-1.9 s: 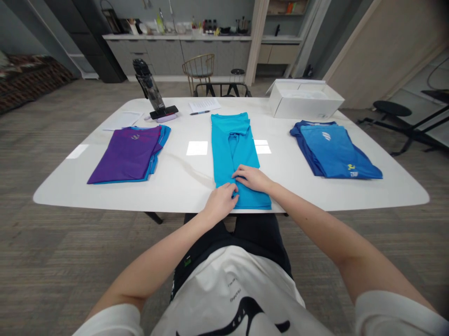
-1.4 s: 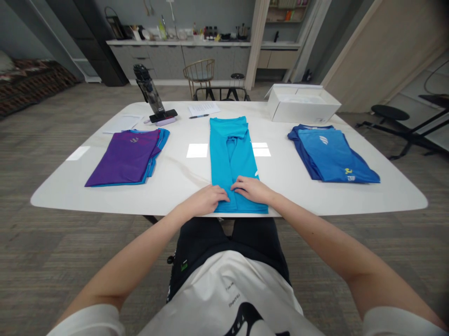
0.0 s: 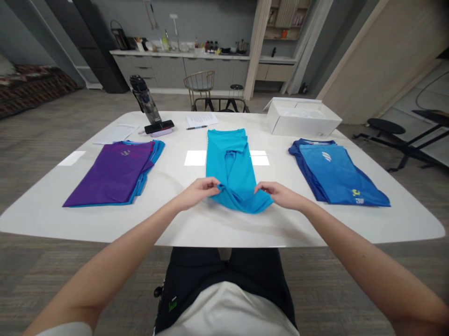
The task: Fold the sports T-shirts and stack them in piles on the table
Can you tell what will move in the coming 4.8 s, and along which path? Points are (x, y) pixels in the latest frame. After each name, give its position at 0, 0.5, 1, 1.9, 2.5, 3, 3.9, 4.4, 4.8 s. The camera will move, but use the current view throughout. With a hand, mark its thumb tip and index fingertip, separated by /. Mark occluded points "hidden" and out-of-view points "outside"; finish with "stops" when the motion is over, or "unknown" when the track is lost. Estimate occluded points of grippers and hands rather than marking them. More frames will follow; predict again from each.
turquoise T-shirt with large white print: (233, 172) (230, 160) (229, 155) (229, 149) (230, 151) (228, 152) (229, 151) stops
left hand: (221, 189)/(220, 188) (223, 157)/(217, 156) (216, 140)/(215, 142) (215, 130)/(213, 130) (228, 138)/(229, 134) (223, 134)/(219, 132) (213, 126)/(213, 127) (227, 138)/(225, 134) (223, 137)/(221, 133)
right hand: (258, 194)/(254, 194) (241, 158)/(248, 160) (243, 139)/(249, 147) (239, 132)/(244, 133) (231, 137)/(228, 133) (234, 135)/(238, 131) (240, 127)/(240, 128) (228, 137)/(227, 134) (237, 136)/(240, 133)

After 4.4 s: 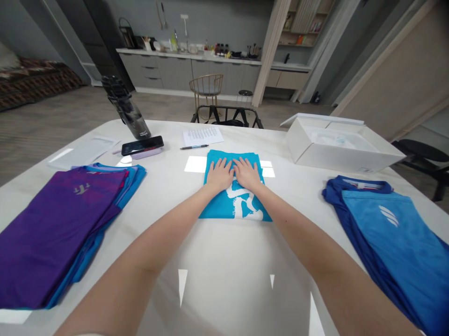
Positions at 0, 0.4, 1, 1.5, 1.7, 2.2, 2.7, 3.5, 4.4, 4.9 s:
turquoise T-shirt with large white print: (235, 186) (236, 184) (235, 187) (235, 193) (235, 195) (236, 193) (237, 201) (235, 280) (241, 247) (362, 287)
left hand: (233, 169)/(232, 161) (228, 168)/(226, 159) (227, 197)/(226, 182) (231, 222)/(227, 202) (216, 229)/(216, 210) (199, 233)/(207, 217) (193, 233)/(203, 228) outside (227, 204)/(223, 193) (402, 251)/(394, 241)
right hand: (235, 166)/(233, 160) (248, 168)/(252, 160) (251, 197)/(253, 183) (248, 227)/(247, 208) (261, 238)/(260, 218) (268, 237)/(269, 221) (276, 237)/(270, 231) outside/(281, 329) (282, 218)/(284, 212) outside

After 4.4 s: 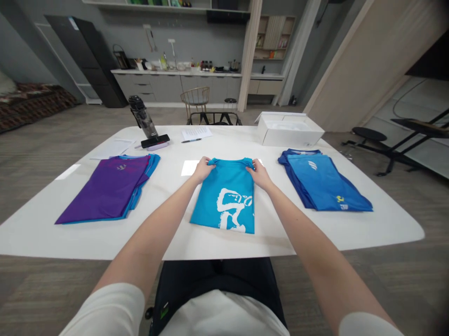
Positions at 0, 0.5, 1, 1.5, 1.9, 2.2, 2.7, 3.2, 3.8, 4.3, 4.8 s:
turquoise T-shirt with large white print: (227, 193) (293, 194) (352, 190) (323, 178) stops
purple T-shirt with pink-striped sleeve: (105, 189) (105, 189) (105, 189) (105, 189) (105, 189) (105, 189) (105, 189) (110, 187) (114, 181) (189, 167) (236, 170)
left hand: (216, 166)/(213, 162) (292, 165)/(291, 162) (322, 160)/(320, 158) unknown
right hand: (247, 168)/(248, 166) (331, 184)/(327, 179) (371, 162)/(369, 159) (342, 150)/(343, 146) (321, 164)/(322, 157) (285, 175)/(282, 172) (195, 188)/(193, 190) (127, 182)/(128, 181) (147, 174)/(147, 176) (230, 174)/(229, 178) (260, 192)/(263, 196)

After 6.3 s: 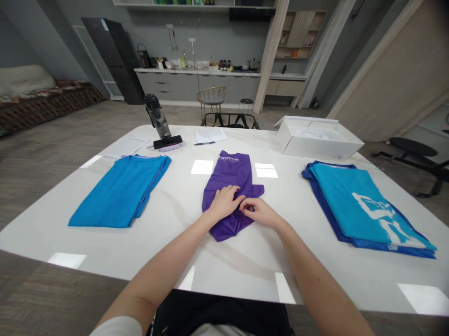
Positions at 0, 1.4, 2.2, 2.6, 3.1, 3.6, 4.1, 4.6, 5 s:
purple T-shirt with pink-striped sleeve: (231, 193) (232, 195) (234, 189) (234, 191) (221, 192) (219, 192) (207, 186) (216, 186) (222, 187)
left hand: (243, 195)/(241, 189) (244, 173)/(244, 175) (223, 154)/(221, 159) (235, 179)/(237, 174) (184, 165)/(186, 162) (212, 171)/(211, 168) (162, 151)/(159, 148) (204, 171)/(204, 166) (213, 180)/(209, 165)
right hand: (243, 211)/(240, 212) (249, 183)/(247, 181) (247, 182)/(250, 182) (241, 182)/(243, 178) (262, 191)/(262, 187) (227, 171)/(224, 169) (211, 168)/(212, 164) (246, 169)/(246, 169) (250, 164)/(252, 163)

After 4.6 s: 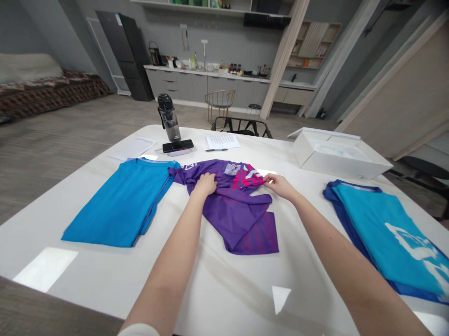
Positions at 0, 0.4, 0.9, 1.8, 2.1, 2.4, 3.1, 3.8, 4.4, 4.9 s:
purple T-shirt with pink-striped sleeve: (232, 203) (237, 204) (238, 204) (247, 204) (250, 202) (249, 198) (254, 195) (259, 201) (260, 215) (257, 215)
left hand: (216, 182)/(216, 176) (226, 193)/(222, 175) (233, 190)/(223, 175) (236, 182)/(225, 173) (242, 175)/(230, 166) (243, 171)/(232, 162) (260, 206)/(259, 203) (261, 240)/(263, 240) (278, 291)/(270, 274) (279, 289)/(281, 292)
right hand: (263, 184)/(263, 184) (269, 180)/(269, 177) (283, 181)/(281, 177) (258, 179)/(265, 172) (260, 173)/(266, 168) (261, 171)/(266, 165) (270, 194)/(269, 194) (274, 244)/(279, 247) (284, 261)/(284, 259) (280, 213)/(279, 201)

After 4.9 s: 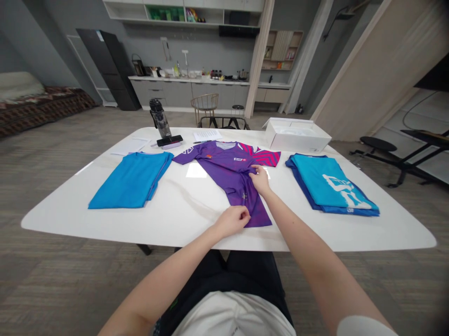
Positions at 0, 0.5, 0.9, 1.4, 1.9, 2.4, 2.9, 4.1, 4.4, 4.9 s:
purple T-shirt with pink-striped sleeve: (232, 175) (231, 175) (231, 177) (226, 187) (228, 187) (230, 189) (230, 191) (229, 198) stops
left hand: (246, 214)/(247, 216) (227, 196)/(226, 188) (219, 196)/(221, 196) (188, 215)/(185, 220) (202, 222)/(193, 224) (214, 226)/(216, 208) (216, 197)/(213, 186) (195, 152)/(189, 154) (192, 152)/(186, 152) (200, 153)/(186, 150)
right hand: (248, 174)/(248, 167) (221, 209)/(213, 210) (247, 200)/(245, 199) (263, 211)/(263, 211) (269, 219)/(271, 218) (258, 225)/(256, 208) (243, 201)/(244, 189) (246, 152)/(250, 151) (250, 152)/(255, 149) (259, 154)/(268, 154)

